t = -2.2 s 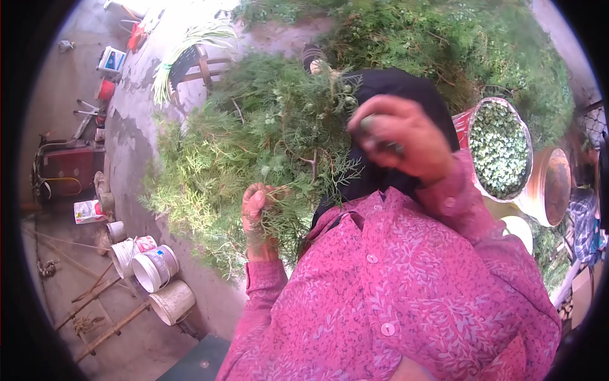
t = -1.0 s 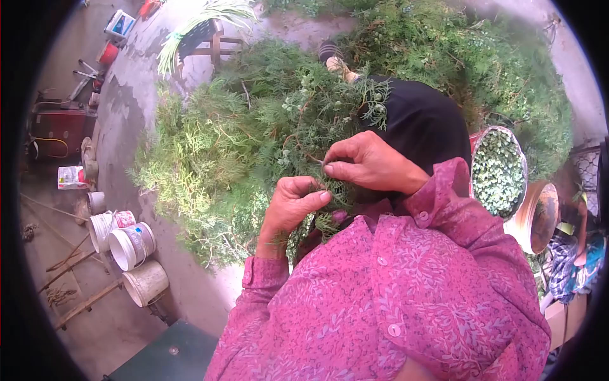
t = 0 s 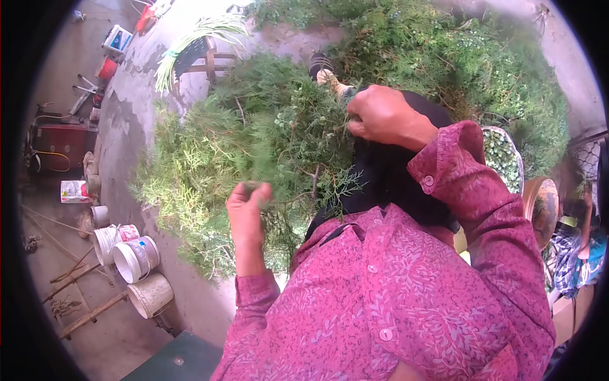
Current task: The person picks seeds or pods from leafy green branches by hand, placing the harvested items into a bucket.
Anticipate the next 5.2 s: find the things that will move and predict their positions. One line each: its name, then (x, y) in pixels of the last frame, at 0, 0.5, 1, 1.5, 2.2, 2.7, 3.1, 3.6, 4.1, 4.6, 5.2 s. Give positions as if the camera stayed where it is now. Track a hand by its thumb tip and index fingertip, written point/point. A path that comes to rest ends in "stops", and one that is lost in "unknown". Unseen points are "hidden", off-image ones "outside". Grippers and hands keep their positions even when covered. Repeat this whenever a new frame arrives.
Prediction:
leafy cypress branch with cones: (309, 148) (303, 148) (299, 135) (258, 138) (298, 151) (300, 150) (298, 153) (298, 153) (297, 154) (289, 153) (283, 162)
left hand: (267, 188)/(261, 185) (339, 160)/(326, 147) (315, 134)/(317, 139) (255, 143)/(264, 152) (322, 173)/(325, 166) (321, 176)/(320, 178) (332, 174)/(328, 175) (328, 177)/(329, 171) (324, 170)/(322, 169) (314, 168)/(317, 169) (284, 153)/(290, 152)
right hand: (356, 124)/(363, 118) (344, 133)/(351, 126) (330, 146)/(345, 138) (334, 150)/(331, 153) (323, 142)/(322, 140) (370, 65)/(364, 68) (312, 161)/(316, 156) (326, 165)/(327, 154) (324, 126)/(318, 133) (307, 171)/(304, 161) (304, 177)/(304, 175)

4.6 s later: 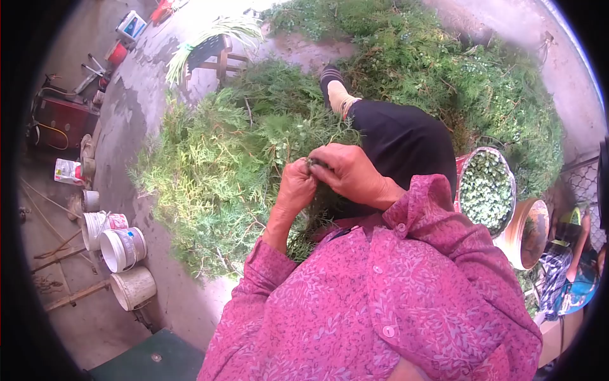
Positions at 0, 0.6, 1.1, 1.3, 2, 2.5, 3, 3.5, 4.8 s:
leafy cypress branch with cones: (300, 152) (294, 160) (299, 160) (299, 159) (302, 159) (290, 155) (300, 160) (300, 160) (191, 221)
handful of green cypress cones: hidden hidden hidden hidden hidden (347, 187) (329, 190) hidden hidden
left hand: (322, 170)/(324, 170) (297, 151)/(301, 151) (305, 151)/(308, 153) (302, 151)/(306, 153) (306, 153)/(309, 156) (282, 151)/(284, 152) (296, 152)/(300, 154) (296, 153)/(300, 153) (212, 163)/(219, 157)
right hand: (318, 169)/(316, 159) (314, 174)/(314, 174) (312, 181)/(320, 173) (319, 172)/(326, 168) (318, 181)/(329, 177) (339, 179)/(332, 183) (315, 174)/(315, 182) (324, 181)/(325, 186) (491, 177)/(493, 175)

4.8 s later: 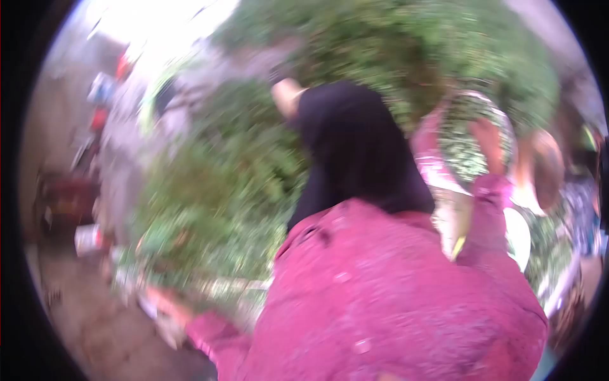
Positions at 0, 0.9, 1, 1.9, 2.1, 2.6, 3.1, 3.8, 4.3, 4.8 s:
leafy cypress branch with cones: (186, 252) (137, 191) (167, 195) (203, 192) (202, 195) (191, 195) (201, 189) (202, 189) (205, 188) (201, 192)
handful of green cypress cones: hidden hidden hidden hidden hidden hidden hidden (241, 179) (242, 192) (253, 176)
left hand: (183, 201)/(188, 193) (93, 181)/(105, 169) (99, 188)/(110, 179) (248, 200)/(234, 195) (241, 198)/(236, 198) (203, 200)/(209, 203) (205, 198)/(213, 200) (212, 199)/(217, 200) (213, 195)/(217, 197) (199, 202)/(203, 203)
right hand: (471, 123)/(474, 119) (357, 55)/(350, 53) (303, 87)/(301, 84) (275, 154)/(275, 147) (279, 153)/(280, 145) (241, 148)/(243, 141) (244, 182)/(239, 169) (245, 189)/(232, 177) (243, 198)/(244, 187) (237, 167)/(237, 168)

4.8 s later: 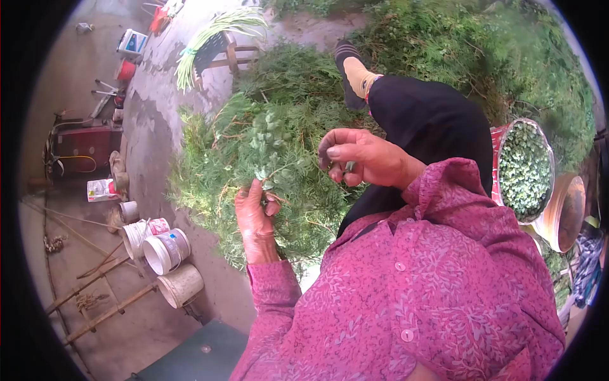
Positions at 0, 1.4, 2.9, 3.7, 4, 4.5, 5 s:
leafy cypress branch with cones: (257, 167) (250, 174) (250, 167) (258, 161) (256, 161) (259, 161) (278, 161)
handful of green cypress cones: (347, 167) (339, 161) (343, 183) hidden hidden (355, 177) hidden
left hand: (255, 179)/(258, 180) (244, 191)/(245, 189) (248, 177)/(254, 185) (259, 170)/(265, 178) (257, 170)/(265, 179) (260, 168)/(269, 177) (297, 179)/(295, 174)
right hand: (331, 152)/(326, 152) (329, 148)/(329, 152) (327, 176)/(319, 177) (322, 201)/(318, 185) (319, 200)/(320, 186) (335, 167)/(330, 170) (316, 175)/(319, 168)

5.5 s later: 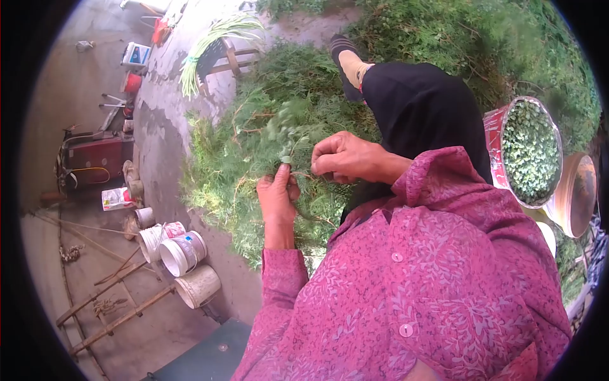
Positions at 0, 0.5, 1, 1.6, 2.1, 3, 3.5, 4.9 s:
leafy cypress branch with cones: (271, 154) (276, 153) (272, 153) (277, 155) (271, 155) (267, 156) (265, 162) (302, 160)
handful of green cypress cones: hidden hidden hidden hidden (337, 153) (337, 171) (340, 157) hidden
left hand: (287, 166)/(287, 167) (299, 165)/(298, 165) (293, 164)/(292, 164) (299, 165)/(300, 170) (288, 172)/(286, 174) (281, 175)/(280, 176) (280, 184)/(279, 187) (286, 180)/(291, 183)
right hand: (314, 169)/(314, 170) (310, 163)/(320, 169) (310, 168)/(309, 169) (312, 170)/(317, 170) (320, 143)/(317, 143) (320, 162)/(326, 172) (321, 136)/(324, 150) (570, 169)/(562, 173)

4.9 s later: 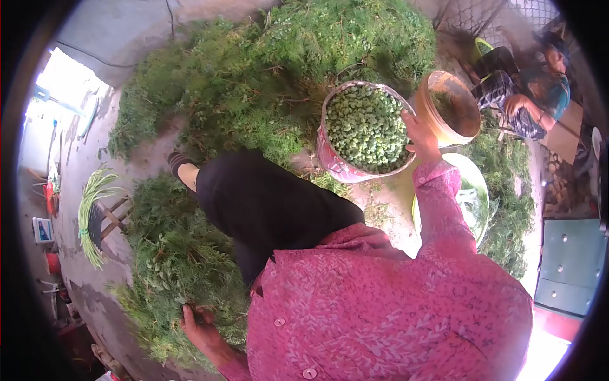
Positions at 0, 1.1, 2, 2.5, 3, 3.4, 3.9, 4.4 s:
leafy cypress branch with cones: (186, 286) (170, 291) (172, 293) (173, 294) stops
left hand: (185, 307)/(191, 307) (190, 295)/(195, 294) (195, 300)/(195, 297) (197, 303)/(198, 301) (199, 299)/(198, 297) (199, 298)/(199, 295) stops
right hand: (404, 109)/(405, 117) (201, 293)/(197, 283) (201, 292)/(196, 282) (194, 277)/(191, 279) (201, 296)/(208, 292) (199, 292)/(203, 288) (191, 279)/(186, 275) (208, 291)/(204, 277)

